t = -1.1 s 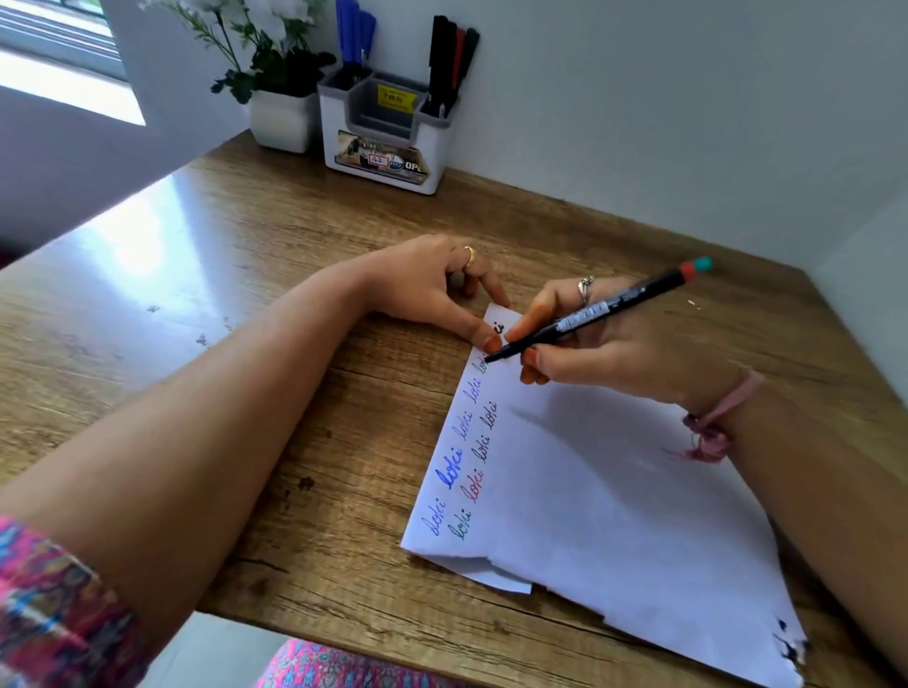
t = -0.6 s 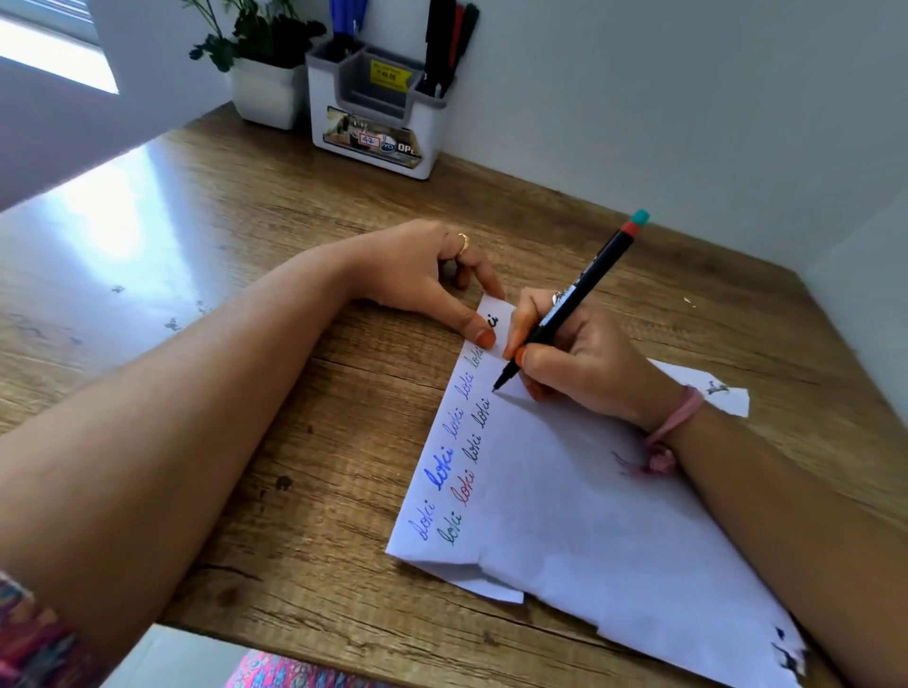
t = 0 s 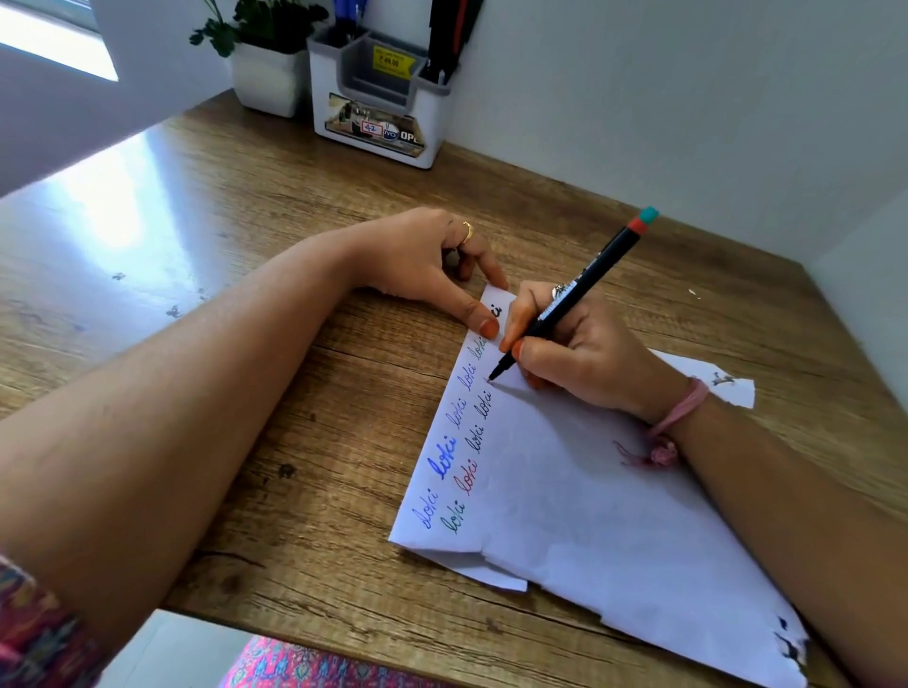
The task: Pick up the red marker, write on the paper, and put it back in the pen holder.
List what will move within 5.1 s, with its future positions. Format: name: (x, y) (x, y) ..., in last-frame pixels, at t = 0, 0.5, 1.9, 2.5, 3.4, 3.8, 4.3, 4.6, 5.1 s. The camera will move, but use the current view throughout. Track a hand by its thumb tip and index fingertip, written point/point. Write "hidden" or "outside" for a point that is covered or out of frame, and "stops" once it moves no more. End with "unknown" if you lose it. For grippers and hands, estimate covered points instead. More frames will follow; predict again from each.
black-barrelled red marker: (576, 291) (579, 288) (583, 279) (622, 270) (565, 284) (548, 263) (538, 247) (528, 258) (485, 199)
red marker cap: hidden hidden hidden (468, 255) (472, 262) (482, 255) (484, 235) (481, 246) (435, 144)
left hand: (503, 325)/(515, 288) (504, 327)/(514, 289) (502, 326)/(513, 286) (505, 321)/(520, 207) (520, 315)/(535, 223) (497, 278)/(526, 224) (482, 232)/(487, 194) (475, 242)/(486, 219) (445, 144)/(436, 124)
right hand: (512, 348)/(509, 341) (515, 344)/(512, 337) (515, 330)/(513, 326) (554, 276)/(544, 271) (523, 271)/(537, 268) (572, 253)/(526, 245) (548, 252)/(555, 241) (536, 263)/(543, 252) (505, 298)/(512, 272)

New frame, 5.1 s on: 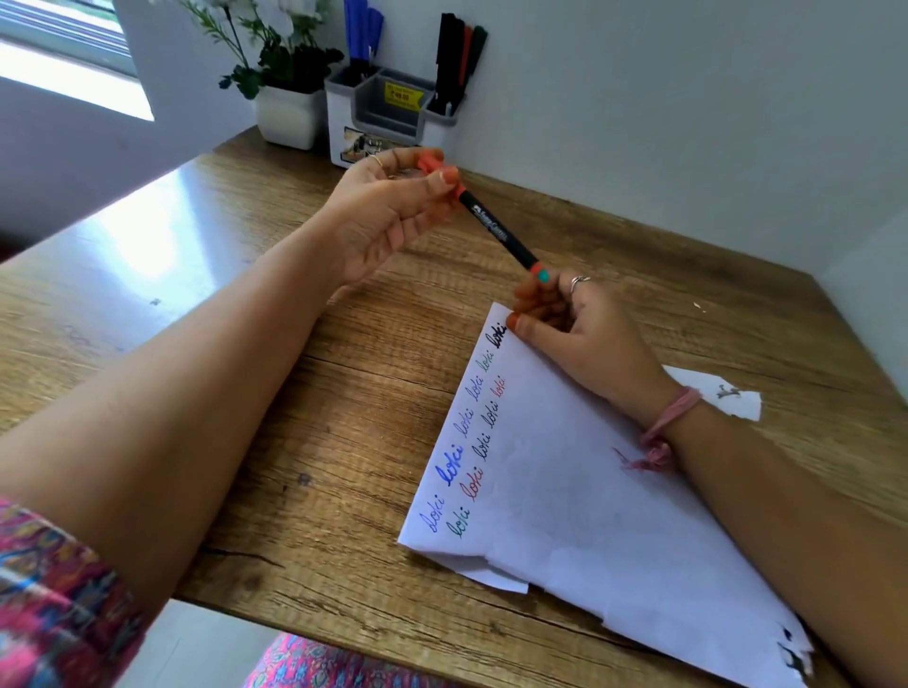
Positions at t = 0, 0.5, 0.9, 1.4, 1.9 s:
black-barrelled red marker: (490, 223) (385, 101) outside (345, 44) hidden
red marker cap: (441, 173) (330, 40) outside outside hidden
left hand: (450, 174)/(442, 155) (356, 59)/(319, 19) outside (344, 11)/outside outside
right hand: (510, 315)/(516, 290) (511, 320)/(501, 316) stops

